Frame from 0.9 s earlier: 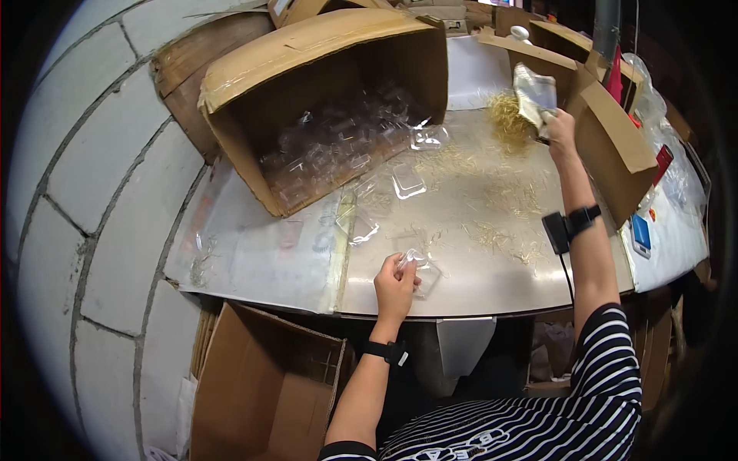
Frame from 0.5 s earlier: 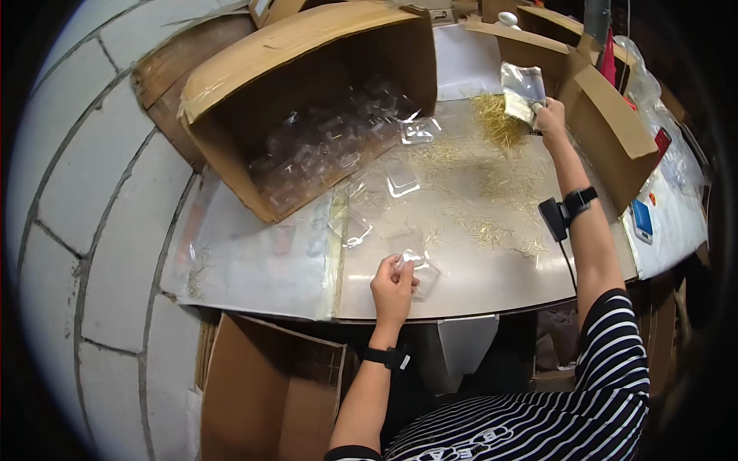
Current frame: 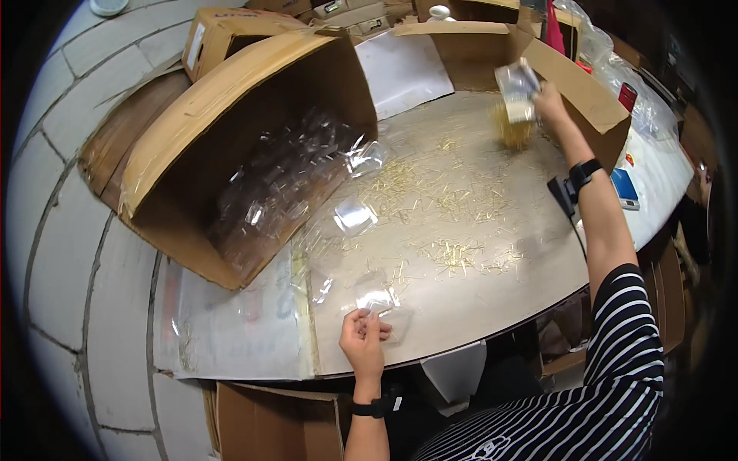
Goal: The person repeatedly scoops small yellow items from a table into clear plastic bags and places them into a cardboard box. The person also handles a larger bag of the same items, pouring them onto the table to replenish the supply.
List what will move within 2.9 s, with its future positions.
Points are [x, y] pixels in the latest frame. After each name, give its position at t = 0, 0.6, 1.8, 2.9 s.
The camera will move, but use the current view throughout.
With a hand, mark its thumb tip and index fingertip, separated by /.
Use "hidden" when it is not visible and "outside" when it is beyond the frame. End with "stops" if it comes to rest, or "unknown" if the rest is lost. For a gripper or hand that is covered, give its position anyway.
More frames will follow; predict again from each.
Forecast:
folded paper scoop: [518, 91] [554, 141] stops
small clear plastic box: [386, 319] [422, 324] [434, 413] [462, 397]
dense heap of gold pins: [512, 127] [526, 150] stops
small batch of loose gold pins: [464, 256] [464, 256] [464, 256] [467, 403]
left hand: [373, 315]/[370, 312] [419, 350]/[424, 345] [407, 406]/[425, 394] [444, 380]/[460, 374]
right hand: [530, 93]/[532, 92] [553, 218]/[559, 202] [434, 382]/[433, 372] [484, 363]/[473, 351]

